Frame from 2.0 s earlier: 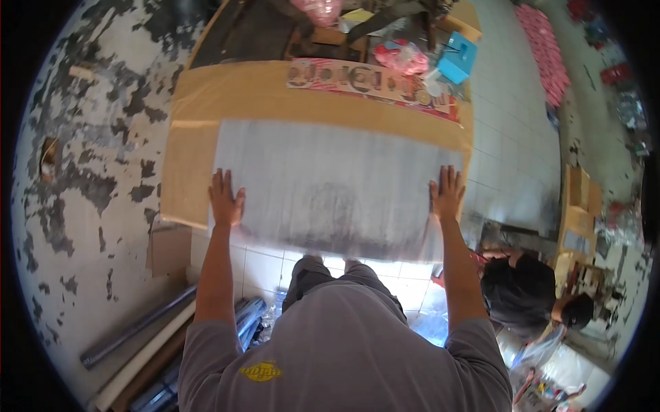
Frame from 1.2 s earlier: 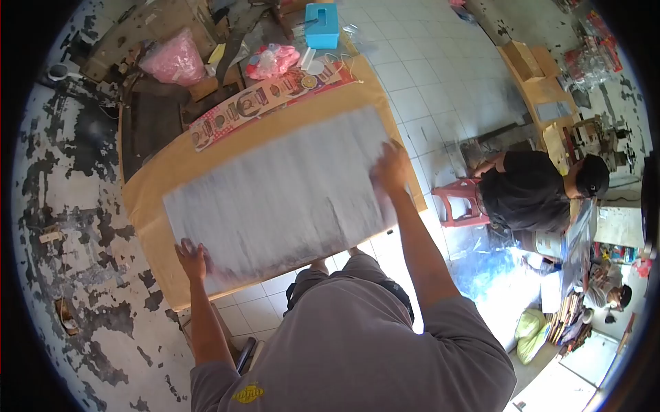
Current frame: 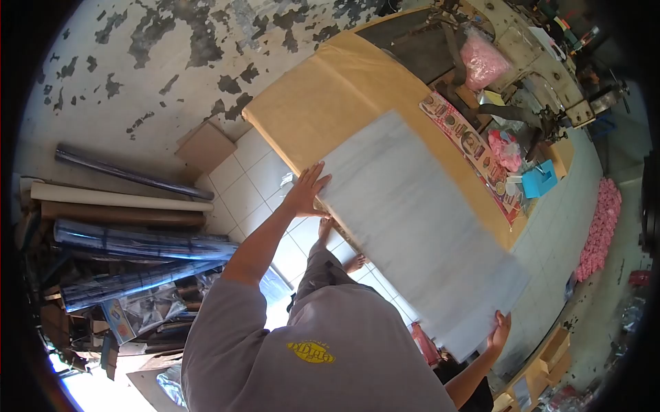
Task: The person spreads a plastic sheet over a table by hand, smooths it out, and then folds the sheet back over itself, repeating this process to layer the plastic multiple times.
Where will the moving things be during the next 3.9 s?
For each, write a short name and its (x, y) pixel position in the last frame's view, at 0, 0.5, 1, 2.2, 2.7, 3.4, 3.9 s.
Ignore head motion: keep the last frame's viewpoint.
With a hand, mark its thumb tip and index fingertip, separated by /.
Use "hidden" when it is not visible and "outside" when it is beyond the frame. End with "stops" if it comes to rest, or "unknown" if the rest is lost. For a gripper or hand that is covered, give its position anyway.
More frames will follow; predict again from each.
translucent plastic sheet stack: (418, 229) (484, 276) (420, 83) (276, 99) (320, 136) (376, 186) (413, 214)
left hand: (328, 216)/(330, 175) (355, 249)/(359, 217) (357, 236)/(355, 220) (343, 213)/(347, 216) (346, 218)/(348, 219) (357, 260)/(362, 268) (315, 143)/(305, 125)
right hand: (500, 313)/(507, 310) (606, 328)/(608, 321) unknown

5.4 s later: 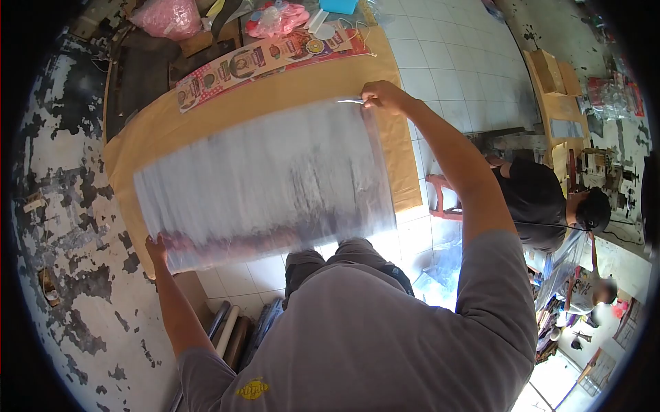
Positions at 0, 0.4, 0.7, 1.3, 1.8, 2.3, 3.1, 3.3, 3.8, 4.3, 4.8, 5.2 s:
translucent plastic sheet stack: (266, 183) (264, 183) (266, 180) (262, 188) (272, 182) (289, 174) (304, 174) (304, 172) (305, 173) (304, 174) (302, 170) (307, 178)
left hand: (158, 231)/(148, 233) (159, 232)/(149, 233) (159, 232)/(150, 233) (156, 223)/(148, 223) (254, 142)/(247, 125) (368, 105)/(358, 97) (376, 112)/(369, 106) (377, 108)/(372, 97) (365, 110)/(363, 85) (365, 112)/(364, 83) (380, 102)/(370, 89) (389, 97)/(379, 94)
right hand: (368, 104)/(367, 100) (366, 101)/(367, 97) (379, 93)/(381, 77) (373, 172)/(384, 158) (375, 109)/(374, 107) (381, 108)/(382, 105) (384, 104)/(381, 98) (396, 114)/(397, 101) (398, 214)/(403, 198) (399, 225)/(402, 212) (404, 224)/(410, 200) (402, 229)/(408, 206)

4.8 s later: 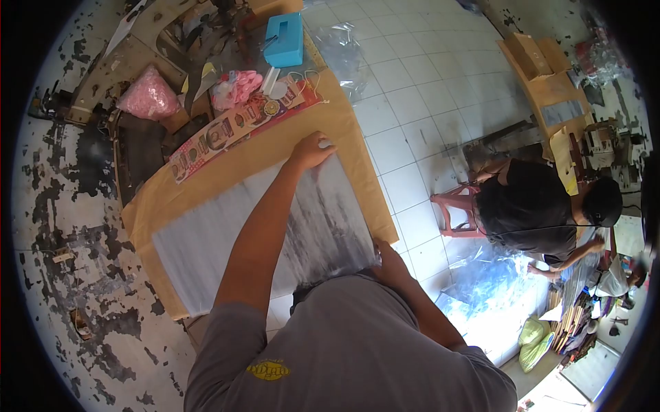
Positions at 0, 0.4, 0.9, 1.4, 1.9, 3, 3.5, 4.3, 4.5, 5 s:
translucent plastic sheet stack: (270, 229) (276, 234) (272, 233) (247, 243) (223, 251) (224, 258) (227, 254) (251, 254) (270, 252) (313, 274)
left hand: (334, 150)/(325, 138) (340, 144)/(332, 143) (308, 149)/(297, 133) (199, 252)/(182, 242) (172, 262)/(157, 257) (170, 275)/(158, 266) (186, 285)/(169, 276) (197, 279)/(182, 276) (213, 270)/(196, 266) (296, 306)/(258, 288)
right hand: (373, 264)/(377, 240) (378, 267)/(380, 244) (368, 239)/(373, 215) (305, 197)/(311, 168) (296, 199)/(302, 172) (314, 192)/(318, 169) (323, 205)/(331, 184) (366, 188)/(369, 183) (400, 183)/(396, 172) (539, 145)/(512, 75)

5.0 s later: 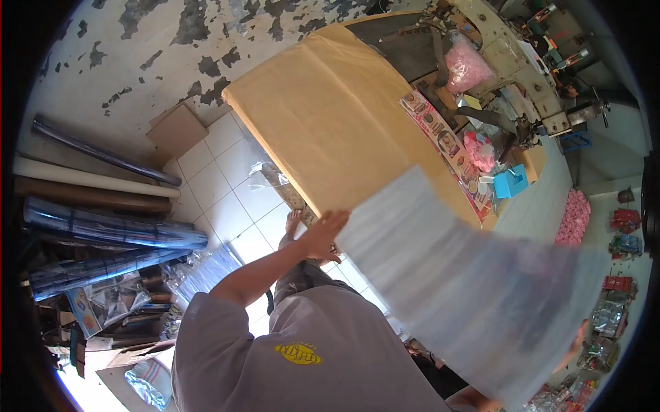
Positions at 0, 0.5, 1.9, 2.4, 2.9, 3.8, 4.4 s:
translucent plastic sheet stack: (469, 288) (473, 136) (314, 131) (340, 159) (371, 194) (375, 178) (375, 185)
left hand: (341, 262)/(349, 217) (373, 264)/(368, 242) (351, 222)/(352, 236) (370, 254)/(364, 257) (314, 163)/(312, 156) (324, 85)/(321, 81) (325, 92)/(322, 91)

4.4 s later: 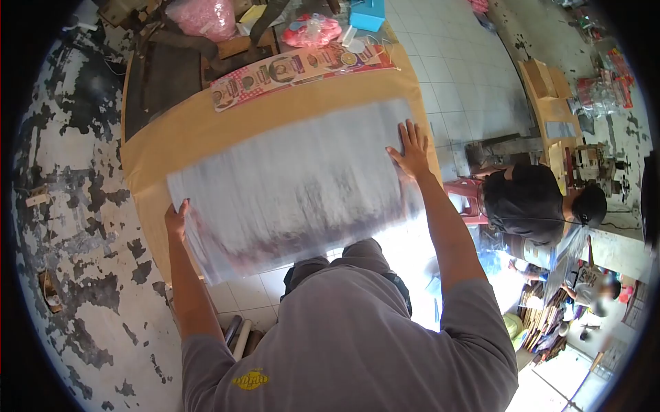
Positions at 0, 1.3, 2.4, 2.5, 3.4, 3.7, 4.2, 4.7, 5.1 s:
translucent plastic sheet stack: (296, 187) (320, 184) (315, 188) (322, 185) (276, 191) (160, 265) (137, 246) (197, 253) (223, 236)
left hand: (185, 200)/(184, 199) (189, 215)/(175, 215) (252, 251)/(225, 254) (262, 253)/(231, 252) (347, 239)/(331, 231) (322, 238)/(310, 234) (308, 233)/(298, 228) (344, 223)/(356, 226) (329, 236)/(346, 242)
right hand: (386, 149)/(403, 124) (427, 173)/(431, 163) (433, 150)/(429, 145) (445, 147)/(440, 140) unknown

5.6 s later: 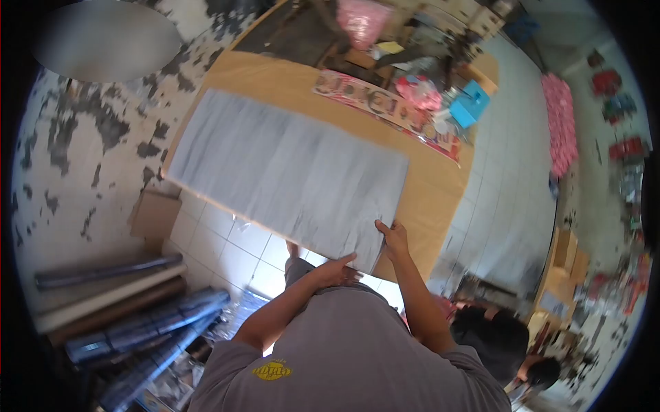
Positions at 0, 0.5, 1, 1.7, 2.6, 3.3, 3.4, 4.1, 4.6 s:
translucent plastic sheet stack: (294, 177) (329, 189) (331, 191) (340, 196) (352, 195) (337, 189) (330, 197) (338, 196) (337, 201)
left hand: (354, 256)/(357, 271) (219, 166)/(211, 157) (229, 159)/(219, 143) (356, 284)/(379, 259) (376, 265)/(389, 249) (227, 135)/(209, 128) (225, 134)/(211, 127) (234, 130)/(233, 124) (234, 125)/(231, 127)
right hand: (377, 221)/(379, 219) (415, 242)/(435, 236) (428, 253)/(433, 241) (406, 277)/(415, 275) (414, 279)/(419, 276) (407, 254)/(417, 251) (396, 269)/(408, 264) (428, 245)/(432, 254) (443, 206)/(449, 188)

